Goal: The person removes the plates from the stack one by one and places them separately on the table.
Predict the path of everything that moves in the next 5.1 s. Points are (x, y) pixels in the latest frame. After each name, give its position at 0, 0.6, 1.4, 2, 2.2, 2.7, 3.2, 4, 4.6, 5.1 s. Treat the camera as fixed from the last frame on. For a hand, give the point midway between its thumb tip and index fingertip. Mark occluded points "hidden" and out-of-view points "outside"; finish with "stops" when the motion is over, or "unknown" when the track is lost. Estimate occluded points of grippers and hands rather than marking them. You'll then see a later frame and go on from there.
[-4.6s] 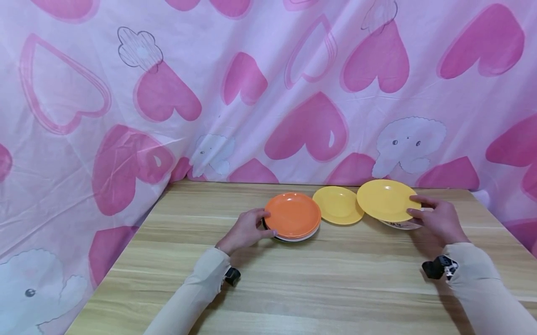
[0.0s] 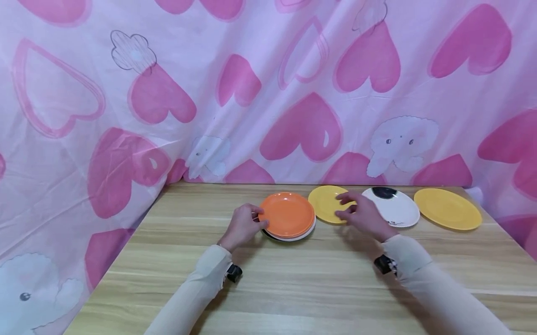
orange plate: (286, 214) (286, 214) (282, 214) (271, 209) (264, 206) (243, 203) (228, 202) (205, 200) (195, 200) (192, 199)
left hand: (267, 219) (267, 219) (261, 216) (249, 212) (242, 209) (220, 207) (206, 208) (183, 208) (173, 208) (169, 208)
right hand: (339, 206) (314, 218) stops

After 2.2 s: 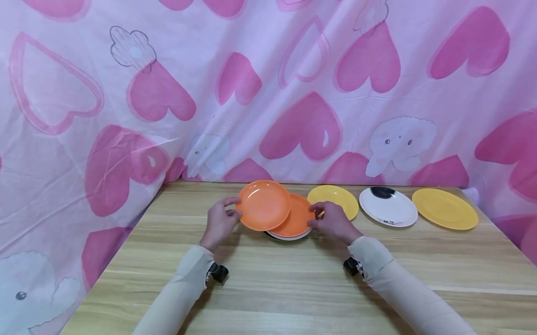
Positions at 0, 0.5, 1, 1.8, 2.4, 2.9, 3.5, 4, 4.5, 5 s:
orange plate: (263, 205) (242, 202) (227, 201) (204, 199) (194, 198) stops
left hand: (241, 208) (220, 206) (205, 206) (182, 207) (172, 207) (168, 207) (164, 202) (186, 189) (228, 198) (255, 206)

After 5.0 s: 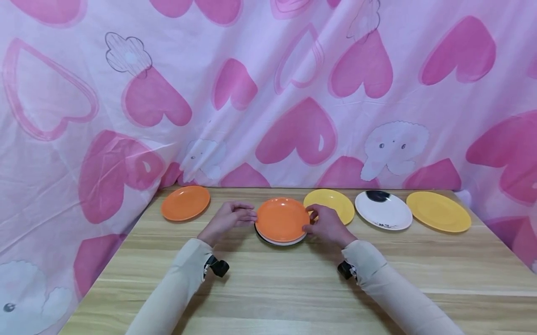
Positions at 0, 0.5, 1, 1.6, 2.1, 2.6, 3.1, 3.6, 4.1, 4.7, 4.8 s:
orange plate: (282, 219) (282, 219) (282, 220) (278, 222) (277, 222) (271, 222) (257, 214) (244, 199) (239, 199) stops
left hand: (251, 210) (252, 213) (257, 217) (258, 221) (256, 220) (250, 217) (235, 212) (223, 206) (218, 207) stops
right hand: (306, 221) (305, 221) (304, 222) (302, 225) (305, 222) (303, 224) (303, 224) (304, 225) (303, 225) (306, 232) (305, 232)

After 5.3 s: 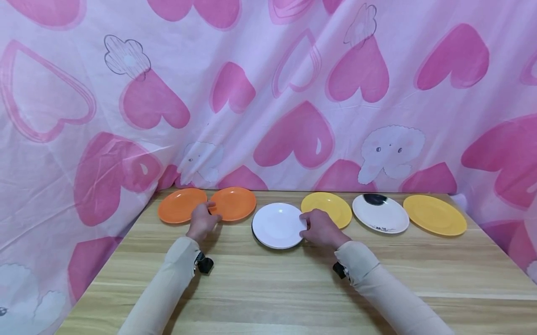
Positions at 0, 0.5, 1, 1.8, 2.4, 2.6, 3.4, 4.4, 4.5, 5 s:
plain white plate: (279, 225) (279, 225) (279, 225) (279, 224) (279, 225) (278, 225) (266, 226) (220, 238) (215, 238) (190, 244)
left hand: (217, 211) (216, 210) (226, 211) (255, 226) (257, 226) (257, 226) (246, 225) (197, 237) (192, 239) (165, 246)

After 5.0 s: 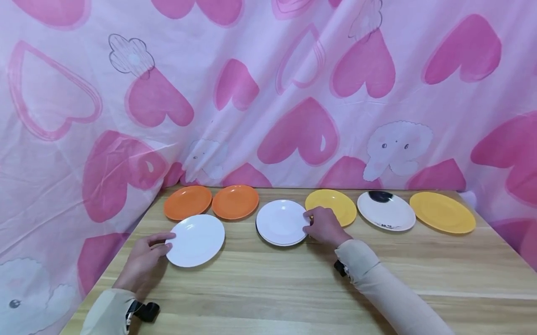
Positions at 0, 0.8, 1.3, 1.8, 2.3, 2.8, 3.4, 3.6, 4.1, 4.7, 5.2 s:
plain white plate: (195, 240) (174, 244) (168, 248) stops
left hand: (170, 242) (148, 248) (142, 253) (138, 251) (142, 244) (183, 233) (233, 227) (243, 226) (255, 225) stops

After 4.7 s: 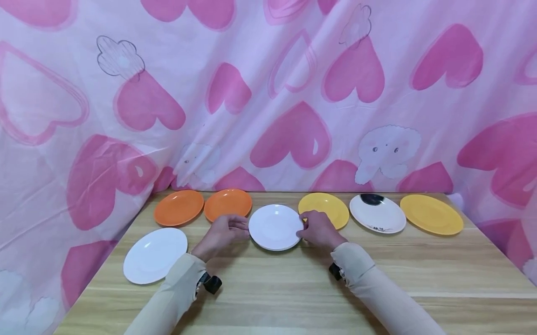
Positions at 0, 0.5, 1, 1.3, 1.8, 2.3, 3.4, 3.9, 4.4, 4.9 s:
plain white plate: (275, 227) (270, 231) (265, 233) (256, 234) (242, 244) (228, 253) (221, 253) stops
left hand: (249, 230) (249, 233) (244, 232) (234, 233) (219, 243) (206, 251) (197, 252) (196, 253) (196, 248) (218, 242)

